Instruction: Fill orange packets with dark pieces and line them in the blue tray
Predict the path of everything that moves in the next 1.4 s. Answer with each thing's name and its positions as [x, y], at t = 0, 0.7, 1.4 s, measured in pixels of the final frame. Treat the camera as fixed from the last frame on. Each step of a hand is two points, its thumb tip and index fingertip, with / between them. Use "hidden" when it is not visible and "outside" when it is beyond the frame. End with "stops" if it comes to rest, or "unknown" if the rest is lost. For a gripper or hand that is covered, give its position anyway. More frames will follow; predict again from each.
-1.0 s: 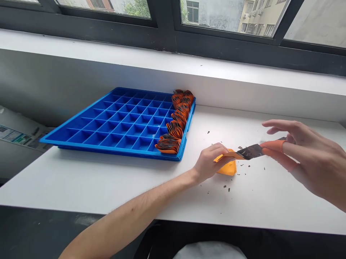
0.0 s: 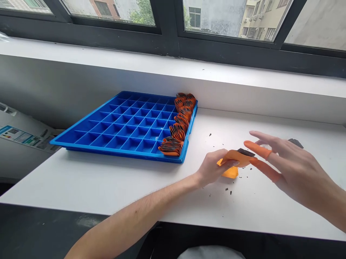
orange packet: [237, 159] [231, 157] [229, 160]
flat dark piece: [247, 153] [239, 154] [237, 157]
right hand: [259, 158]/[248, 149] [256, 167]/[243, 155] [251, 168]/[239, 159]

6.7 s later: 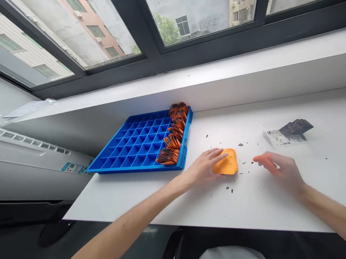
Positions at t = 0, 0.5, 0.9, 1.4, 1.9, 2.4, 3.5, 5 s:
left hand: [224, 176]/[228, 155] [220, 174]/[226, 152] [221, 176]/[226, 152] [218, 174]/[224, 151] [219, 173]/[227, 150] [221, 175]/[226, 150] [220, 173]/[226, 150] [230, 154]/[226, 147]
right hand: [261, 158]/[255, 164] [260, 159]/[255, 167] [260, 159]/[256, 169] [261, 160]/[260, 171] [261, 160]/[256, 169] [260, 160]/[256, 170] [260, 160]/[256, 169] [241, 152]/[238, 159]

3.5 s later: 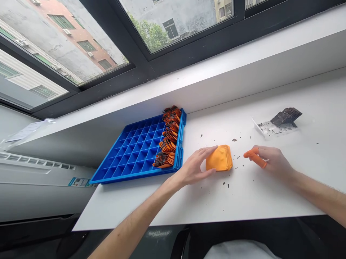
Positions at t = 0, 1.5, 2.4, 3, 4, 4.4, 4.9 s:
orange packet: [218, 159] [216, 153] [224, 153] [220, 153] stops
flat dark piece: hidden hidden hidden hidden [278, 110] [277, 104] [267, 103]
left hand: [215, 169]/[218, 147] [218, 150]/[216, 144] [221, 154]/[223, 158] [218, 153]/[218, 156] [216, 153]/[218, 154] [218, 153]/[216, 159] [218, 154]/[219, 158]
right hand: [250, 152]/[248, 161] [230, 147]/[229, 154] [226, 156]/[224, 160] [227, 156]/[224, 152] [278, 107]/[289, 110] [283, 99]/[291, 102] [274, 101]/[281, 102]

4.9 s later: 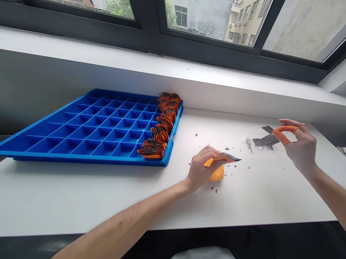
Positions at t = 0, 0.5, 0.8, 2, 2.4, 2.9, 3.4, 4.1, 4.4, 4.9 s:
orange packet: [223, 158] [223, 158] [224, 158] [221, 162] [222, 164] stops
flat dark piece: [268, 129] [260, 134] [251, 143] [239, 160] [241, 160] [239, 162] [241, 163] [241, 165] [240, 166] [236, 165]
left hand: [226, 160]/[224, 163] [226, 160]/[225, 162] [226, 160]/[224, 162] [229, 165]/[223, 166] [230, 166]/[222, 167] stops
right hand: [276, 130]/[277, 132] [264, 137]/[267, 141] [265, 149]/[269, 153] [255, 160]/[256, 162] [257, 159]/[257, 161] [255, 164]/[256, 166] [257, 166]/[257, 167] [257, 172]/[259, 169] [256, 177]/[257, 171] [249, 165]/[247, 165]

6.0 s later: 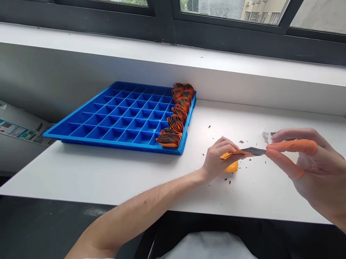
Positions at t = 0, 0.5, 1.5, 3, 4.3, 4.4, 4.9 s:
orange packet: [237, 154] [240, 155] [238, 157] [245, 163] [236, 154] [235, 154] [238, 150]
flat dark piece: [255, 151] [263, 150] [255, 155] [256, 167] [245, 150] [245, 149] hidden
left hand: [247, 156]/[239, 157] [248, 158]/[237, 159] [249, 159]/[238, 160] [245, 163]/[245, 164] [242, 156]/[244, 152] [242, 157]/[245, 150] [239, 146]/[242, 148]
right hand: [272, 150]/[272, 150] [277, 148]/[282, 147] [272, 147]/[275, 153] [274, 165]/[275, 176] [256, 164]/[251, 153] [259, 162]/[248, 150] [250, 149]/[246, 141]

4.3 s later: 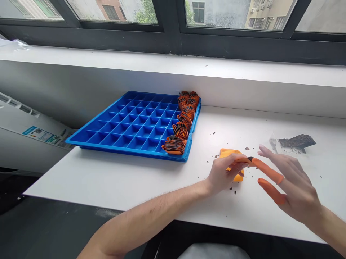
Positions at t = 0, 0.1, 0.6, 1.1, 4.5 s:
orange packet: [241, 163] [240, 162] [243, 159] [244, 167] [183, 105]
left hand: [247, 165]/[249, 161] [247, 166]/[250, 159] [243, 155]/[247, 156] [243, 157]/[246, 163] [177, 103]/[180, 109]
right hand: [262, 175]/[256, 164] [265, 173]/[253, 160] [256, 159]/[251, 150] [250, 155]/[248, 162] unknown

